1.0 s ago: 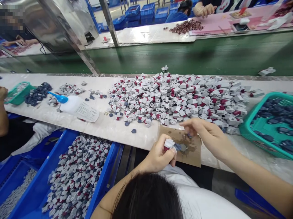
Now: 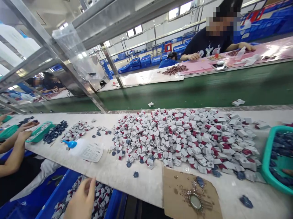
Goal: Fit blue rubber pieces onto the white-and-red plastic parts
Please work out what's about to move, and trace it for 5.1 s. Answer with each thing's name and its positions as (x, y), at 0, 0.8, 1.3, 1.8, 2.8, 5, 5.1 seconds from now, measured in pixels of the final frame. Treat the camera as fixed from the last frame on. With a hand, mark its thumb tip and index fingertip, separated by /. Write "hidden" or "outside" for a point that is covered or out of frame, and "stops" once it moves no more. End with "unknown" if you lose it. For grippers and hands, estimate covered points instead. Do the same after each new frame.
white-and-red plastic part: hidden (144, 98) (155, 182) (155, 187) (173, 207) hidden hidden
blue rubber piece: hidden hidden (206, 202) (196, 201) (185, 210) hidden hidden
left hand: (96, 178)/(96, 180) (147, 99)/(144, 101) (163, 183)/(160, 188) (162, 190)/(159, 193) outside/(179, 211) (166, 104)/(164, 102) (166, 105)/(163, 103)

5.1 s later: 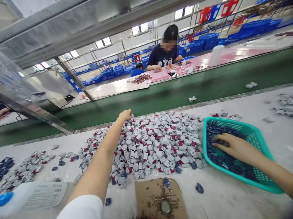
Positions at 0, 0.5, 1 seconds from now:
white-and-red plastic part: (131, 115) (117, 135) (135, 218)
left hand: (134, 116)/(132, 114) (119, 139)/(117, 130) outside/(135, 207)
right hand: (213, 144)/(214, 143) (227, 153)/(240, 155) outside

